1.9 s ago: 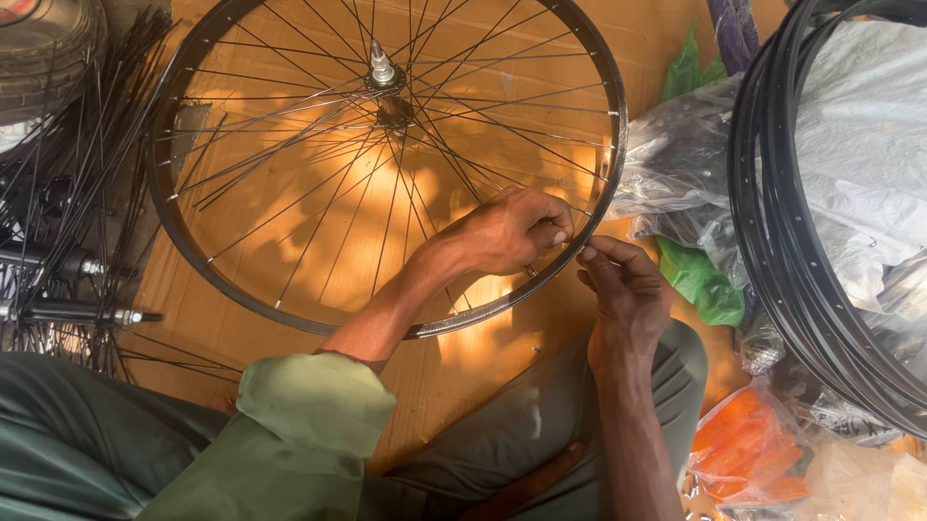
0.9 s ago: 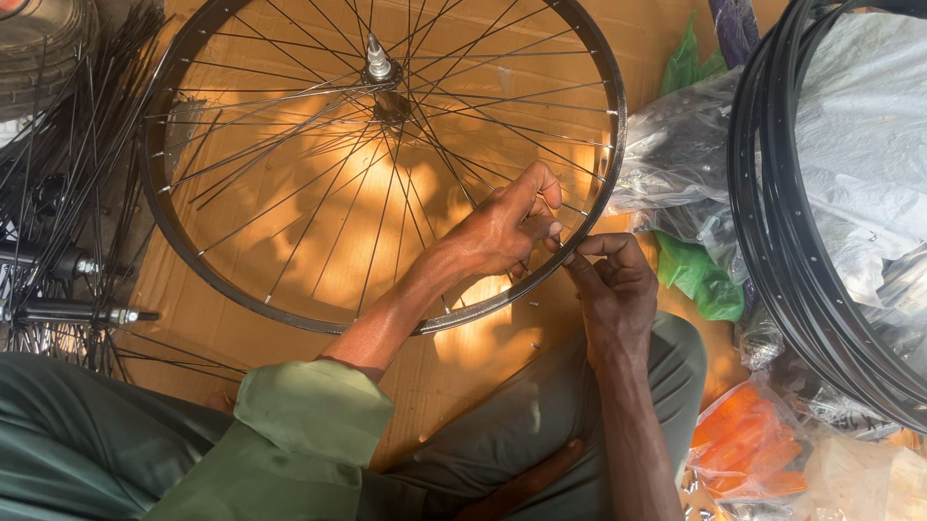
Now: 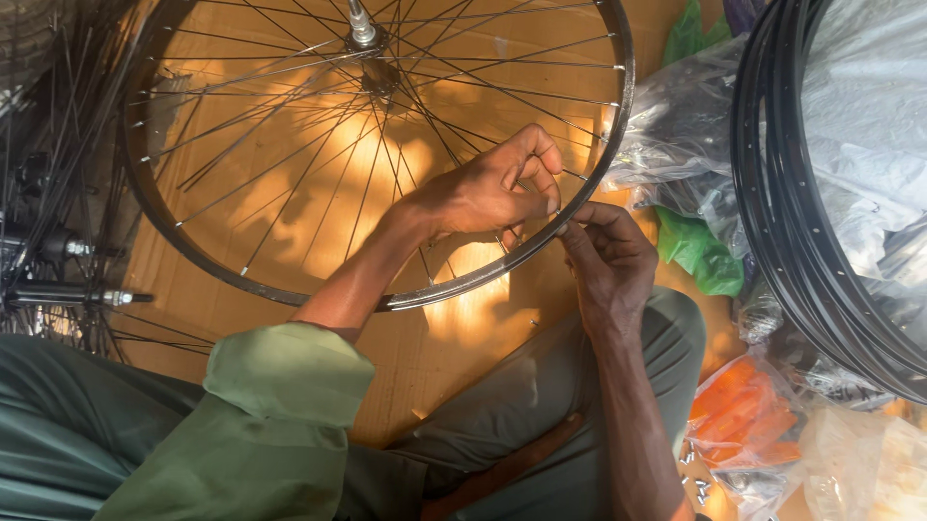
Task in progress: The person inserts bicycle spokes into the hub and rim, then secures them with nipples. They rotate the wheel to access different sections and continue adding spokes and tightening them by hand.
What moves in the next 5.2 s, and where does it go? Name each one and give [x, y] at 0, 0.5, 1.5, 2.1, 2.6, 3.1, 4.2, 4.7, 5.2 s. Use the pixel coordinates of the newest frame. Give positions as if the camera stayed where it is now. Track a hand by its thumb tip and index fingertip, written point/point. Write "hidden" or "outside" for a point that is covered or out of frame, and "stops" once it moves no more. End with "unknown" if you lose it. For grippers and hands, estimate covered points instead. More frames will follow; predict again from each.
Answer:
left hand: [555, 204]/[552, 172] [553, 199]/[570, 170] [553, 199]/[583, 161] [553, 176]/[583, 155] [551, 191]/[547, 186] [560, 205]/[566, 188] [558, 208]/[558, 190] [555, 209]/[555, 191] [550, 213]/[574, 185]
right hand: [563, 221]/[571, 211] [560, 224]/[568, 217] [559, 226]/[565, 221] [525, 258]/[528, 244] [551, 239]/[547, 229] [567, 237]/[573, 234] [565, 233]/[567, 227] [559, 238]/[563, 229] [554, 237]/[562, 223]

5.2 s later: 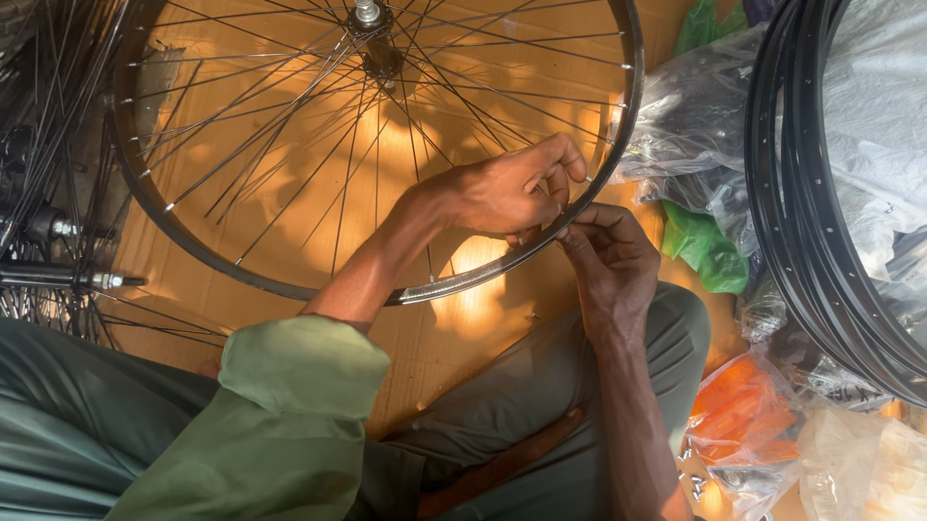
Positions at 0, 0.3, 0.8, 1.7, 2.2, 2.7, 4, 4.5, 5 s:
left hand: [561, 205]/[587, 177] [559, 200]/[577, 174] [551, 205]/[571, 168] [558, 192]/[584, 151] [554, 201]/[589, 147] [553, 199]/[578, 156] [360, 86]/[330, 104] [306, 57]/[308, 48] [339, 86]/[331, 93]
right hand: [564, 230]/[572, 215] [564, 224]/[573, 217] [536, 302]/[539, 291] [578, 229]/[563, 216] [575, 229]/[560, 218] [576, 232]/[562, 224] [600, 211]/[578, 219] [604, 205]/[580, 219] [571, 209]/[561, 230]

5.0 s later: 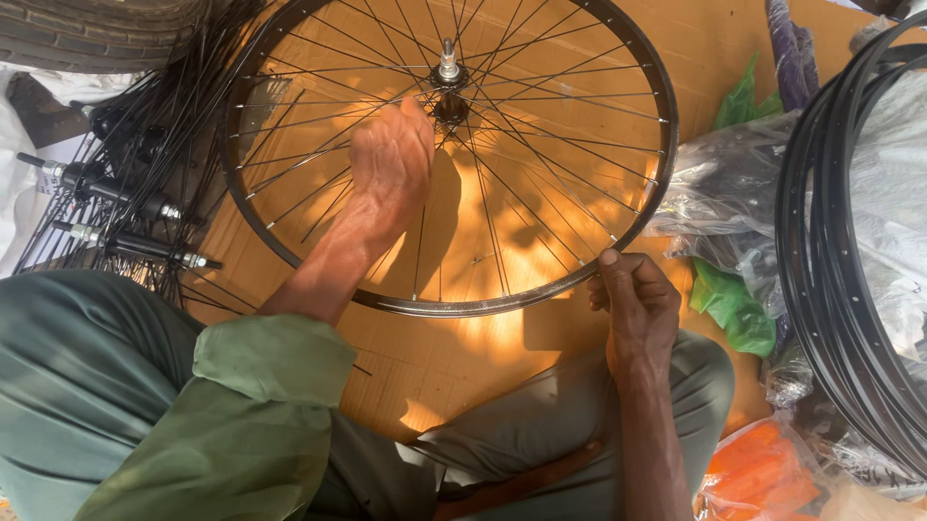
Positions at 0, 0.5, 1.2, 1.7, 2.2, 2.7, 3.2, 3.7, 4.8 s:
left hand: [418, 129]/[410, 134] [423, 164]/[434, 177] [371, 251]/[372, 233] [359, 207]/[355, 209] [519, 234]/[490, 238] [580, 231]/[562, 198] [601, 250]/[601, 252] [602, 240]/[607, 240] [598, 242]/[593, 230]
right hand: [611, 255]/[600, 273] [622, 253]/[618, 265] [622, 248]/[622, 259] [621, 249]/[623, 261] [634, 246]/[629, 247] [655, 251]/[651, 235] [656, 255]/[654, 242] [620, 263]/[630, 259] [606, 273]/[615, 263]

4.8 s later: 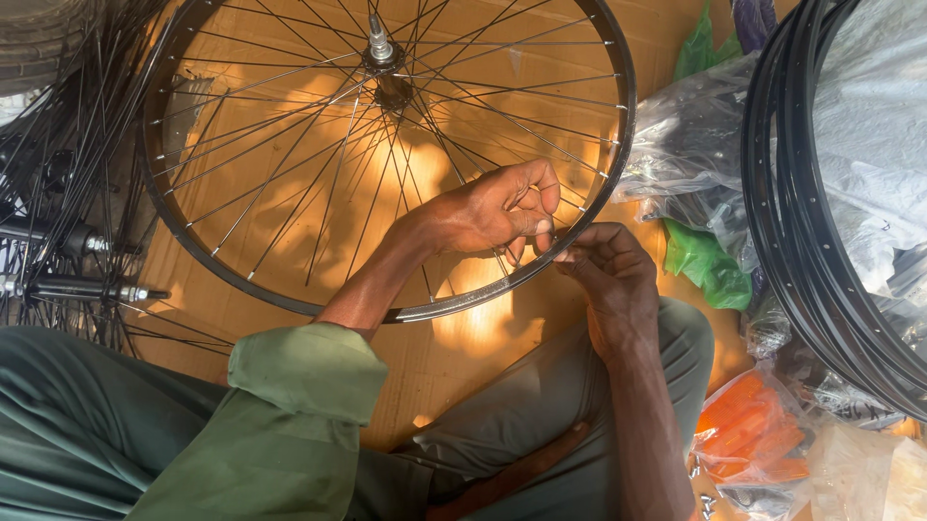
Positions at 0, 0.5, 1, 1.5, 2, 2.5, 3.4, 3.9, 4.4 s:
black spoked bicycle wheel: [390, 113] [385, 116] [388, 113] [386, 109] [384, 88] [389, 107] [379, 120] [383, 112] [377, 110]
left hand: [547, 223]/[541, 210] [558, 225]/[561, 200] [549, 220]/[570, 189] [557, 210]/[583, 178] [554, 188]/[588, 128] [559, 236]/[580, 181] [550, 268]/[517, 234] [567, 219]/[552, 221] [558, 206]/[568, 199]
right hand: [560, 254]/[568, 242] [558, 248]/[566, 235] [561, 247]/[567, 238] [601, 245]/[611, 217] [601, 230]/[598, 221] [596, 227]/[594, 200] [681, 406]/[684, 397] [681, 404]/[684, 394] [603, 237]/[599, 216]

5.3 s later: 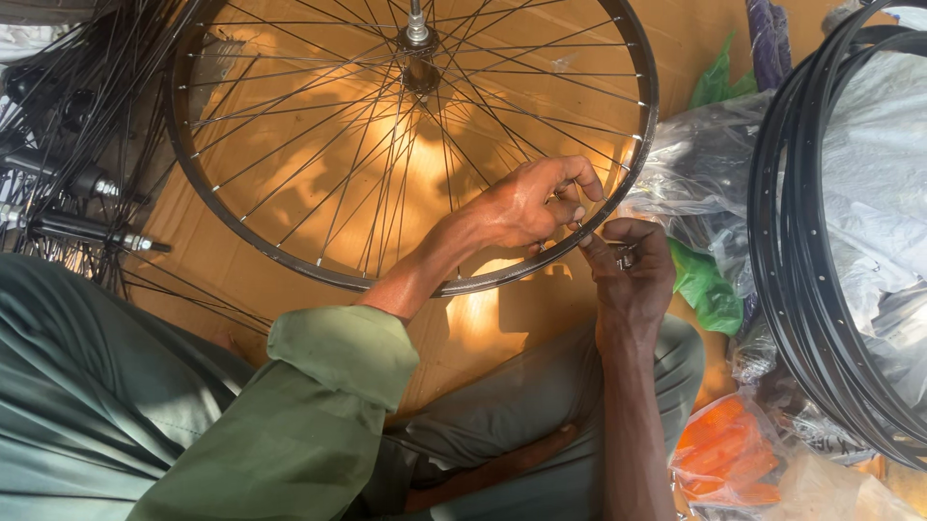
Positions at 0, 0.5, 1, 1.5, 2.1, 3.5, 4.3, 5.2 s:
black spoked bicycle wheel: [414, 95] [413, 94] [423, 96] [419, 92] [419, 96] [438, 103] [427, 89] [426, 96]
handful of silver spoke nipples: [624, 259] [617, 256] [598, 266] [610, 266] [592, 272] [610, 258] [601, 288] hidden
left hand: [573, 213]/[591, 200] [580, 211]/[603, 182] [586, 211]/[610, 180] [585, 214]/[614, 178] [584, 224]/[616, 180] [573, 221]/[571, 223] [368, 84]/[362, 57] [414, 129]/[406, 115]
right hand: [586, 235]/[602, 234] [587, 237]/[590, 232] [607, 234]/[610, 225] [621, 244]/[618, 232] [600, 239]/[600, 231] [583, 238]/[589, 230] [617, 254]/[614, 243] [572, 248]/[567, 254]

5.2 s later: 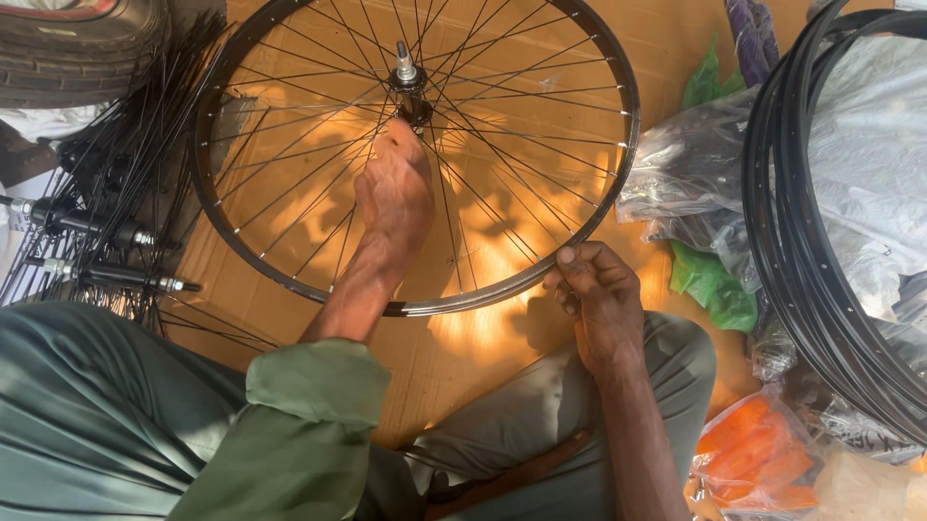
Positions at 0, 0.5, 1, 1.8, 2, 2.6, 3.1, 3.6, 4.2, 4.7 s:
handful of silver spoke nipples: hidden hidden [585, 287] [591, 280] [604, 271] [614, 273] [622, 276] [610, 274] [603, 261] [602, 268]
left hand: [408, 157]/[399, 145] [421, 153]/[411, 154] [423, 188]/[439, 193] [461, 202]/[458, 162] [493, 242]/[486, 229] [550, 247]/[546, 247] [565, 244]/[562, 244] [563, 244]/[561, 242] [572, 221]/[588, 205] [562, 233]/[586, 197]
right hand: [565, 253]/[561, 259] [554, 258]/[556, 270] [581, 246]/[581, 255] [586, 239]/[588, 249] [602, 230]/[602, 236] [616, 228]/[610, 219] [589, 259]/[594, 249] [574, 259]/[582, 256] [568, 255]/[579, 242] [569, 257]/[577, 249]

